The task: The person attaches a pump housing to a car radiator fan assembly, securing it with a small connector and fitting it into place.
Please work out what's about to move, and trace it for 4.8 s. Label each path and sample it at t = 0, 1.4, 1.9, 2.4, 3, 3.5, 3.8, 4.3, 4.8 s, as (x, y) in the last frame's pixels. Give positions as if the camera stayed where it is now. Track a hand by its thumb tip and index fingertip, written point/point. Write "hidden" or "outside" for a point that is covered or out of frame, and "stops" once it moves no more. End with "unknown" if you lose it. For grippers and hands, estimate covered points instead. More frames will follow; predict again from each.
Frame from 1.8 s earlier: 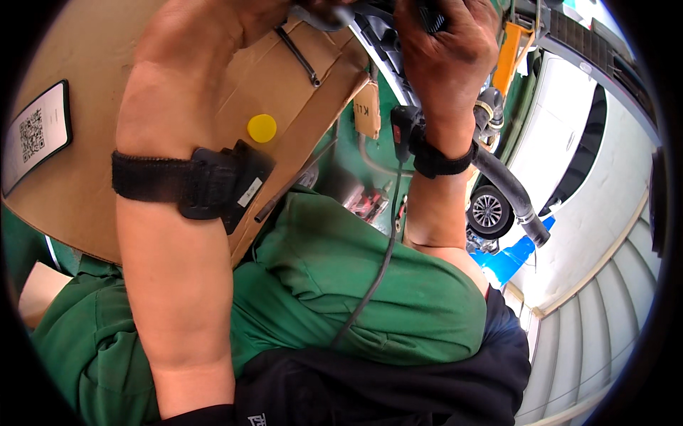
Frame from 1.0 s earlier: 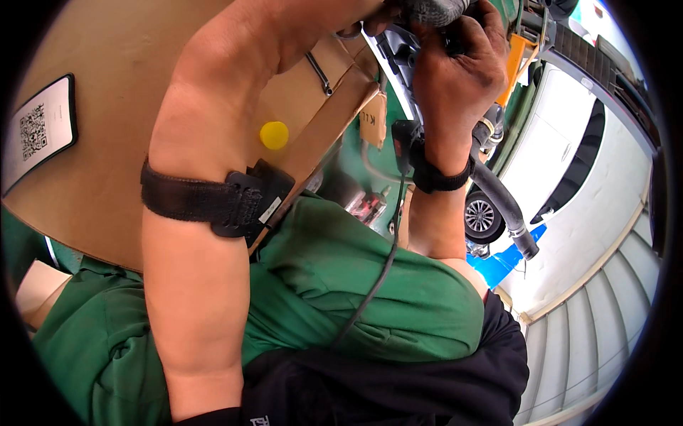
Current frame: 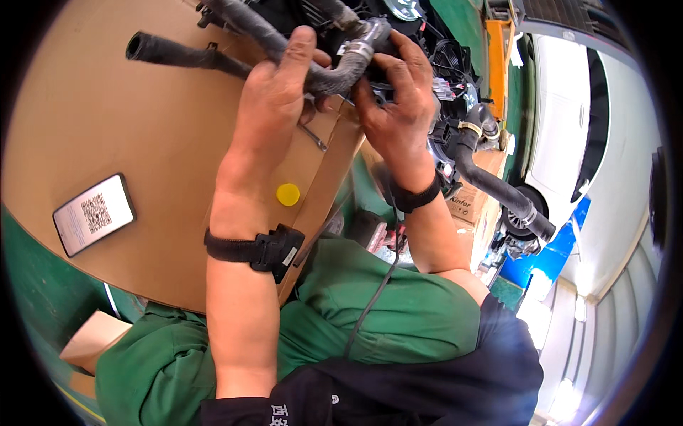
left hand: (305, 30)/(329, 67) (317, 32)/(339, 76) (319, 33)/(339, 74) (310, 37)/(335, 80) (283, 48)/(308, 75) (283, 49)/(308, 79) (276, 50)/(305, 78) (282, 51)/(306, 77) (287, 105)/(288, 80)
right hand: (362, 77)/(377, 59) (371, 74)/(378, 57) (375, 77)/(381, 60) (369, 78)/(375, 62) (358, 82)/(374, 74) (354, 82)/(370, 64) (348, 80)/(367, 69) stops

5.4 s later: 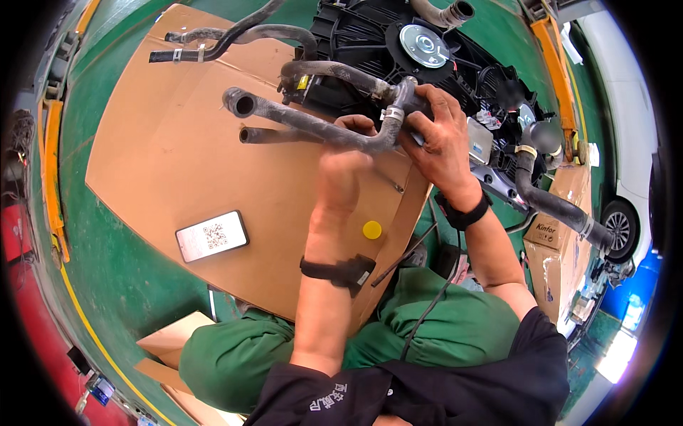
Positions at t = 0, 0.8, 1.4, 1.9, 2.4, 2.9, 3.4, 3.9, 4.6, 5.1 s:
left hand: (364, 157)/(367, 123) (364, 158)/(371, 131) (364, 158)/(372, 131) (362, 158)/(370, 132) (363, 156)/(371, 130) (374, 155)/(381, 132) (379, 152)/(384, 130) (375, 154)/(383, 129) (360, 162)/(365, 131) (393, 135)/(383, 128)
right hand: (401, 135)/(410, 121) (401, 133)/(409, 120) (401, 133)/(409, 122) (399, 131)/(406, 119) (399, 134)/(410, 119) (408, 129)/(413, 113) (414, 125)/(415, 110) (412, 128)/(417, 115) (414, 117)/(422, 107) (405, 81)/(413, 77)

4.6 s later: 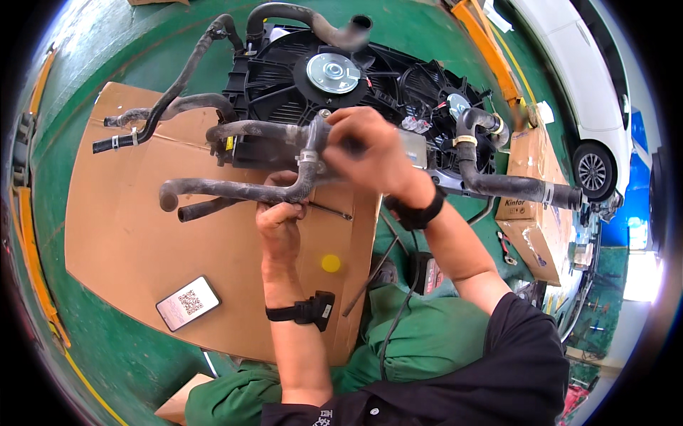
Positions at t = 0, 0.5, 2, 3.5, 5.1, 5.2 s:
small metal wrench: (329, 210) (329, 210) hidden hidden (354, 180) (353, 174)
left hand: (294, 208)/(294, 175) (323, 170)/(312, 167) (336, 163)/(321, 158) (321, 164)/(312, 163) (302, 179)/(301, 175) (306, 175)/(304, 171)
right hand: (334, 150)/(338, 138) (323, 114)/(331, 107) (327, 112)/(340, 108) (323, 113)/(323, 104) (370, 186)/(364, 181) (368, 177)/(362, 173)

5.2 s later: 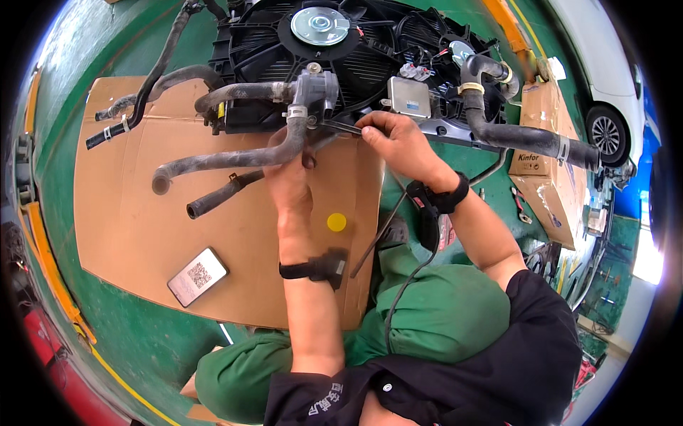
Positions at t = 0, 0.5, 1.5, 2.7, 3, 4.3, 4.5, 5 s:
small metal wrench: (348, 129) hidden hidden (343, 138) (350, 157) (351, 132) (344, 138) (340, 146)
left hand: (301, 135)/(298, 131) (307, 119)/(297, 127) (314, 120)/(303, 127) (320, 119)/(307, 129) (322, 117)/(310, 133) (320, 122)/(311, 131) stops
right hand: (366, 130)/(361, 127) (329, 167)/(335, 175) (333, 167)/(327, 161) (348, 143)/(341, 153) (347, 148)/(337, 157) (345, 135)/(352, 153) (345, 139)/(350, 157) (345, 140)/(350, 158)

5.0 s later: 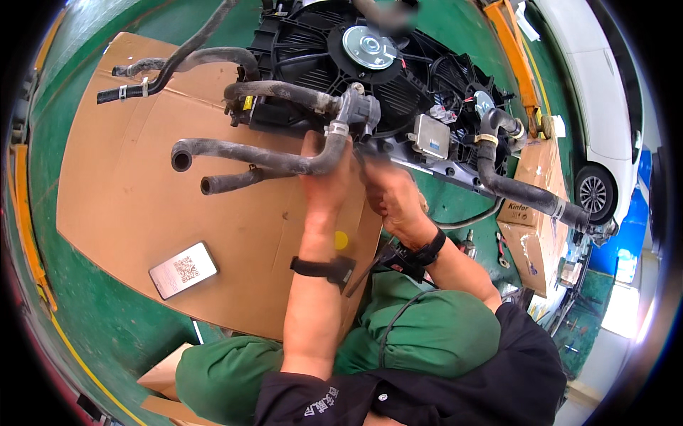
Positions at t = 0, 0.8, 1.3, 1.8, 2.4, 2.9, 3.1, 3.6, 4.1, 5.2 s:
small metal wrench: (364, 168) (375, 114) (380, 84) (370, 78) (371, 86) (372, 79) (367, 85) (368, 84) (364, 79) (356, 81)
left hand: (345, 139)/(334, 145) (346, 138)/(332, 147) (343, 139)/(327, 147) (345, 136)/(329, 144) (345, 136)/(328, 146) (348, 136)/(330, 145) (346, 135)/(328, 144) (348, 135)/(331, 141) (349, 133)/(332, 142) (413, 259)/(384, 234)
right hand: (370, 163)/(371, 182) (378, 165)/(368, 176) (379, 78)/(391, 83) (367, 74)/(375, 72) (368, 81)/(380, 80) (370, 81)/(372, 85) (362, 86)/(369, 82) (364, 86)/(368, 87) (366, 84)/(369, 79) (361, 83)/(364, 78)

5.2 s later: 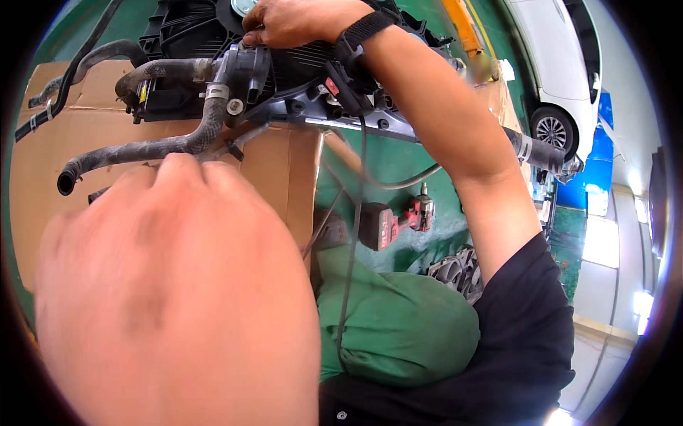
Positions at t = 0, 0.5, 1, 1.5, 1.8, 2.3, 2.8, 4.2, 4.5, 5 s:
left hand: (319, 241)/(259, 215) (326, 242)/(267, 205) (329, 237)/(270, 187) (307, 252)/(241, 186) (242, 117)/(196, 84) (229, 113)/(205, 99) (223, 117)/(208, 102) (224, 121)/(209, 105) (227, 120)/(207, 100) (220, 118)/(203, 101)
right hand: (254, 42)/(260, 36) (252, 41)/(260, 31) (246, 44)/(256, 37) (239, 47)/(244, 36) (244, 47)/(255, 42) (247, 49)/(257, 43) (248, 44)/(257, 40) (248, 51)/(259, 46) (250, 45)/(258, 37) (244, 47)/(256, 45)

